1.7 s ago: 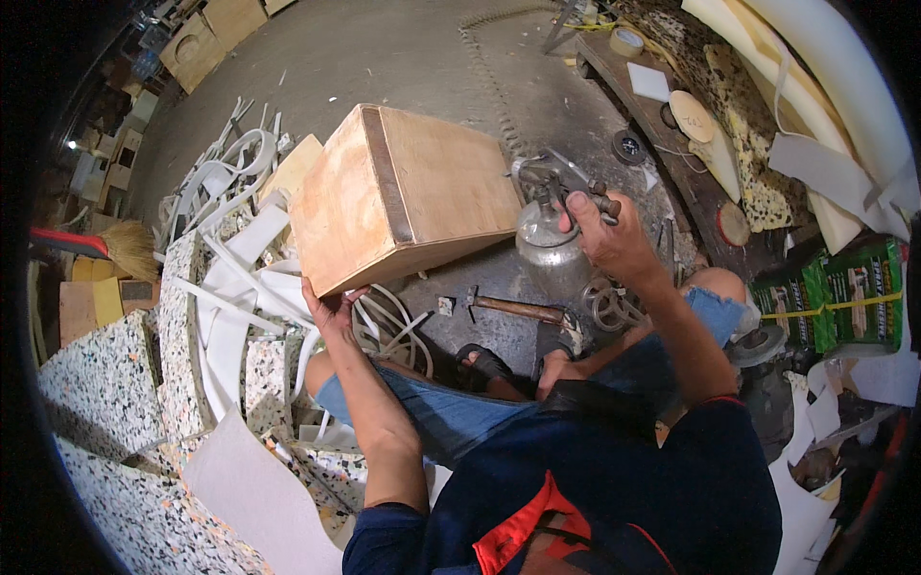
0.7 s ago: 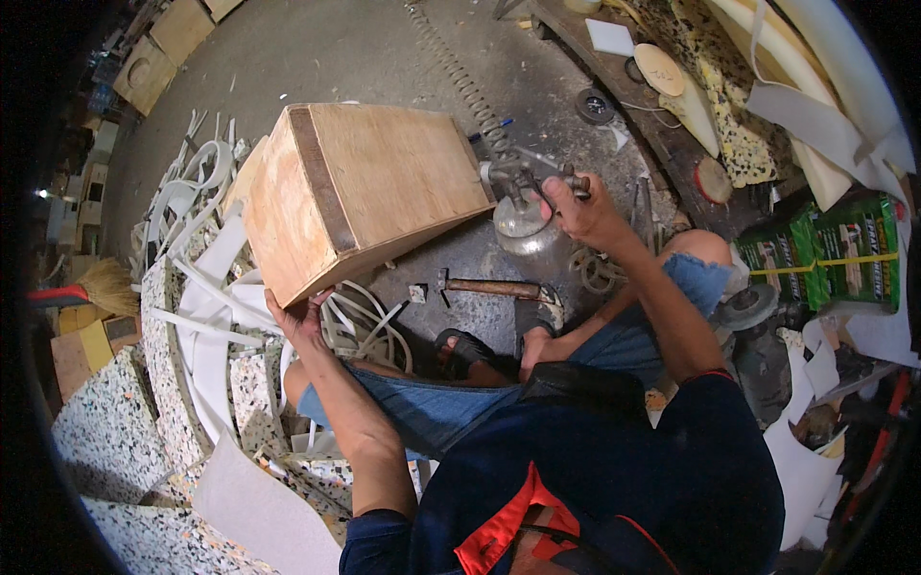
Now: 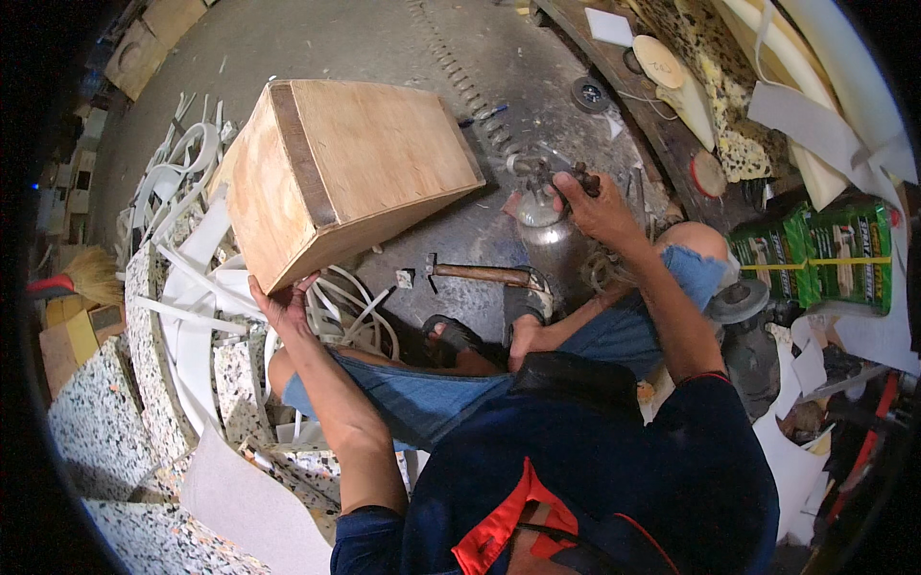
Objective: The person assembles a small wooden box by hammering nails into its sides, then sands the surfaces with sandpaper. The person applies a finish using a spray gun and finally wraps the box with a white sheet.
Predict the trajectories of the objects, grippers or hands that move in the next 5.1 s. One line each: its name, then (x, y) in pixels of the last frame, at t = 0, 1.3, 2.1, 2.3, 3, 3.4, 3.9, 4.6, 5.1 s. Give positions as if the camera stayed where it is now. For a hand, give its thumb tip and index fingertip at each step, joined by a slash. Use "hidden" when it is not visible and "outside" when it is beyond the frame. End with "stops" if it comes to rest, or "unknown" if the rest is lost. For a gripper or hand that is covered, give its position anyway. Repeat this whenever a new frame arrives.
plywood box: (343, 175) (319, 177) (328, 175) (351, 175) (378, 172) (369, 167) (350, 150) (298, 187) (408, 172)
metal spray gun: (547, 213) (444, 272) (495, 129) (565, 121) (604, 134) stops
blue and white pen: (482, 116) (482, 116) (482, 116) (482, 116) (482, 116) (482, 116) (480, 134) (479, 73) (398, 57)
left hand: (248, 277)/(265, 257) (252, 275)/(270, 252) (252, 274)/(273, 250) (252, 275)/(268, 252) (252, 261)/(264, 242) (250, 270)/(263, 252) (251, 281)/(268, 261) (266, 264)/(282, 247) (298, 180)/(310, 175)
right hand: (552, 176)/(562, 205) (516, 212)/(498, 242) (517, 81)/(519, 118) (590, 90)/(583, 119) (597, 153)/(614, 154) (503, 134)/(505, 125) (490, 122)/(490, 119) (492, 98)/(495, 103) (416, 67)/(422, 78)

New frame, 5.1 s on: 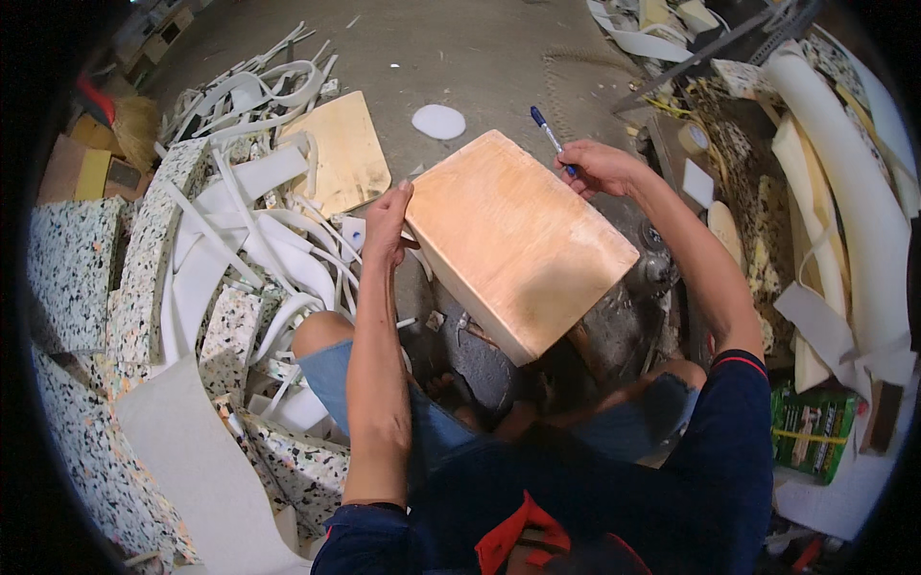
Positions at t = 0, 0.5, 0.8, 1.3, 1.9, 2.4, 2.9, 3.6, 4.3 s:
plywood box: (518, 244) (515, 255) (522, 186) (483, 189) (491, 172) stops
blue and white pen: (553, 139) (581, 134) (615, 94) (617, 219) (509, 355) (608, 334) (618, 340) hidden hidden
claw hammer with wooden handle: (478, 331) (478, 331) (478, 331) (478, 331) (507, 339) (574, 334) (578, 338) hidden hidden
left hand: (405, 188)/(411, 188) (407, 257)/(439, 246) (381, 139)/(438, 147) (398, 236)/(398, 219) (381, 252)/(379, 248) (264, 290)/(250, 269) (365, 426)/(371, 431) (402, 448)/(411, 450) (420, 481)/(430, 479)
right hand: (557, 155)/(556, 166) (583, 154)/(578, 160) (600, 114)/(594, 119) (609, 244)/(599, 251) (524, 362)/(534, 354) (605, 345)/(611, 346) (601, 481)/(585, 488) (507, 420)/(510, 422) (516, 443)/(520, 441)

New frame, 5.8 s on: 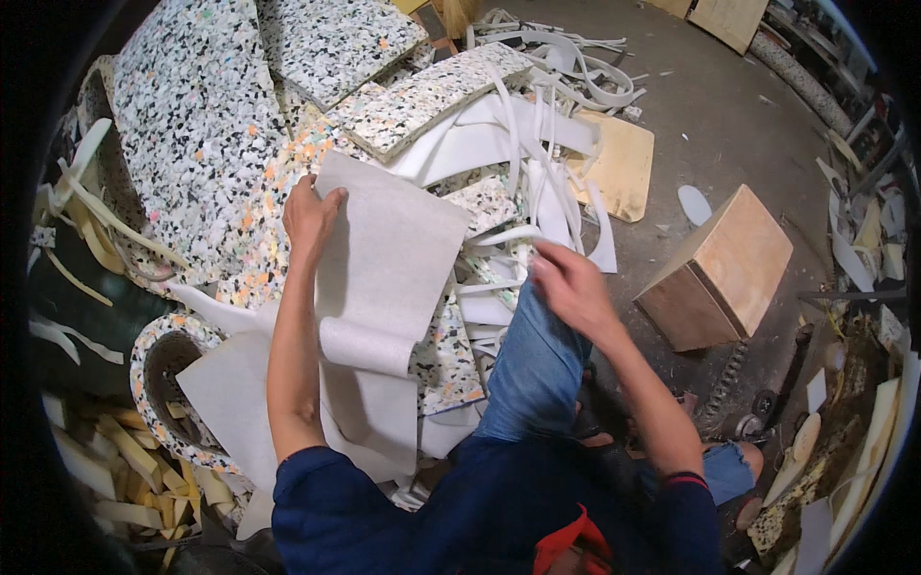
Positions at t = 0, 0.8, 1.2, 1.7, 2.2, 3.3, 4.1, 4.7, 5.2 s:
large white sheet: (381, 273) (424, 296) (522, 307) (548, 317) (532, 322) (533, 333) (532, 322) (529, 333) (541, 320)
left hand: (340, 191)/(317, 190) (333, 173)/(340, 189) (554, 203)/(551, 203) (586, 246)/(585, 240) (615, 258)/(612, 249) (600, 266)/(595, 261) (574, 252)/(575, 241) (579, 264)/(581, 258) (565, 246)/(563, 241)
right hand: (538, 262)/(539, 248) (558, 288)/(555, 283) (624, 353)/(624, 350) (641, 254)/(642, 243) (640, 261)/(639, 253) (620, 265)/(622, 260) (629, 253)/(629, 254) (605, 272)/(608, 262) (640, 248)/(637, 243)

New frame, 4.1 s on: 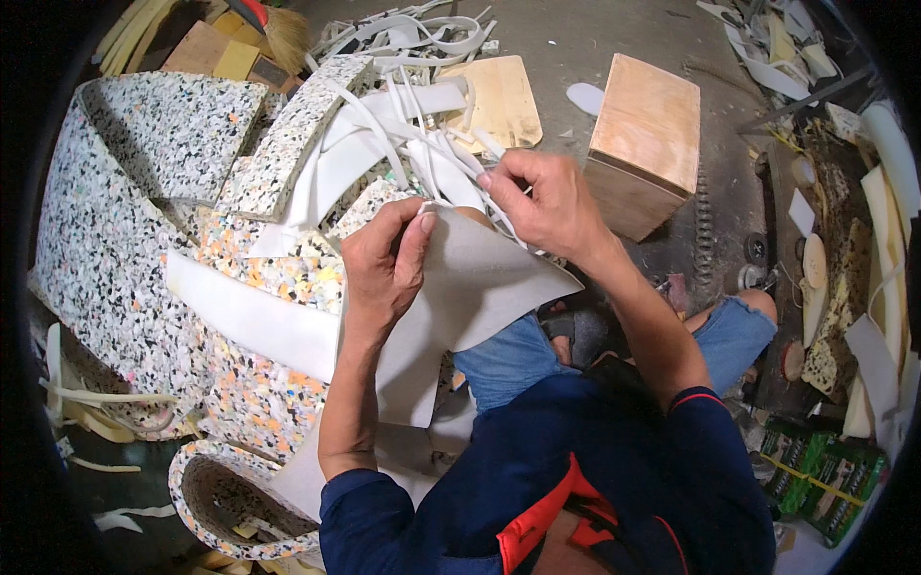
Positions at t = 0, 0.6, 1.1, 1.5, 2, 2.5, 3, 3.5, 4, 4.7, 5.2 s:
large white sheet: (446, 295) (447, 305) (448, 288) (408, 276) (391, 259) (386, 254) (394, 237) (430, 223) (438, 213) (435, 231) (424, 242)
left hand: (429, 214)/(426, 204) (442, 222)/(442, 215) (415, 214)/(412, 211) (319, 208)/(318, 201) (299, 181)/(303, 180) (503, 234)/(466, 194) (475, 223)/(473, 204) (476, 232)/(478, 218) (476, 243)/(468, 245) (442, 252)/(430, 244) (418, 283)/(403, 271)
right hand: (490, 182)/(494, 183) (462, 216)/(461, 205) (495, 172)/(493, 169) (570, 148)/(566, 150) (503, 221)/(501, 205) (487, 199)/(480, 192) (488, 225)/(478, 203) (494, 234)/(494, 219) (490, 236)/(497, 225) (532, 159)/(527, 155) (517, 109)/(520, 109)

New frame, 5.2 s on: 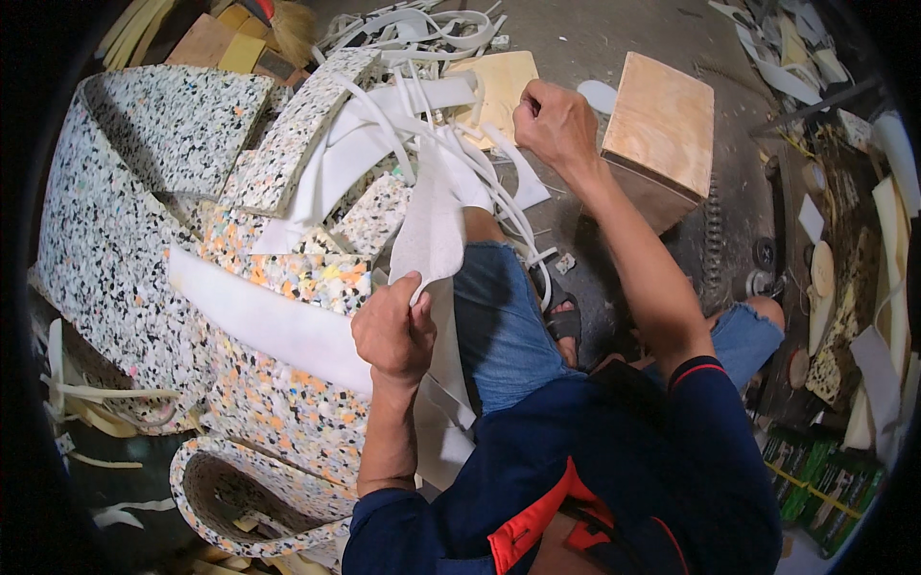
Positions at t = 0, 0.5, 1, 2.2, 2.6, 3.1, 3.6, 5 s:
large white sheet: (432, 244) (418, 252) (436, 262) (432, 298) (434, 311) (441, 315) (449, 318) (452, 324)
left hand: (425, 286)/(409, 274) (460, 296)/(416, 272) (493, 300)/(489, 298) (424, 250)/(415, 244) (438, 253)/(419, 247) (446, 257)/(430, 249) stops
right hand: (529, 106)/(532, 106) (494, 193)/(472, 170) (510, 230)/(498, 232) (460, 224)/(453, 215) (457, 245)/(451, 229) (463, 248)/(460, 234) (467, 253)/(465, 241) (469, 256)/(472, 245)

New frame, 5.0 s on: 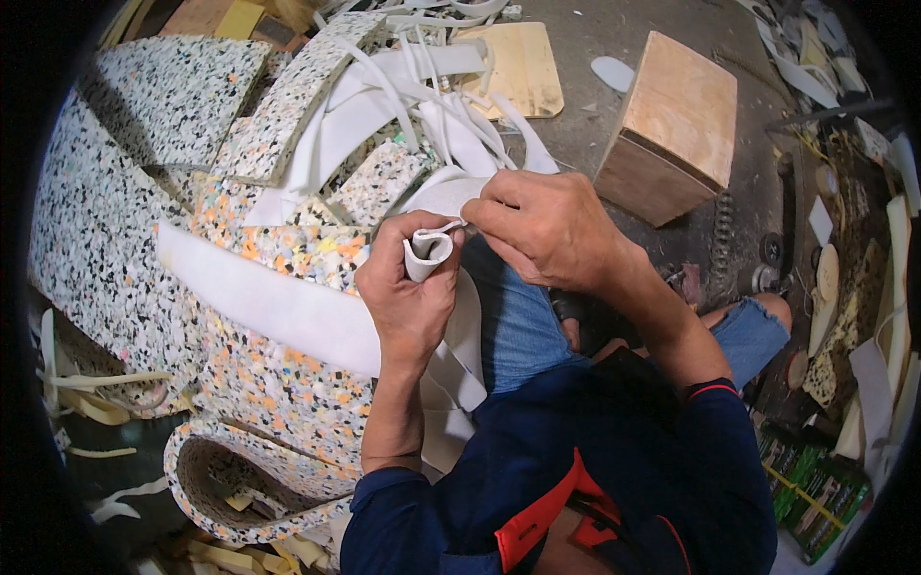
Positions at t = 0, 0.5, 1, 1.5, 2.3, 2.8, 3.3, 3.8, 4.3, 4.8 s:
large white sheet: (460, 309) (499, 303) (561, 230) (566, 234) (423, 79) (651, 213) (649, 189) (656, 127) (657, 134) (652, 137)
left hand: (457, 235)/(439, 224) (504, 166)/(472, 152) (573, 163)/(520, 97) (482, 159)/(476, 149) unknown
right hand: (481, 235)/(486, 223) (484, 347)/(473, 247) (574, 253)/(559, 209) (652, 260)/(618, 222) unknown

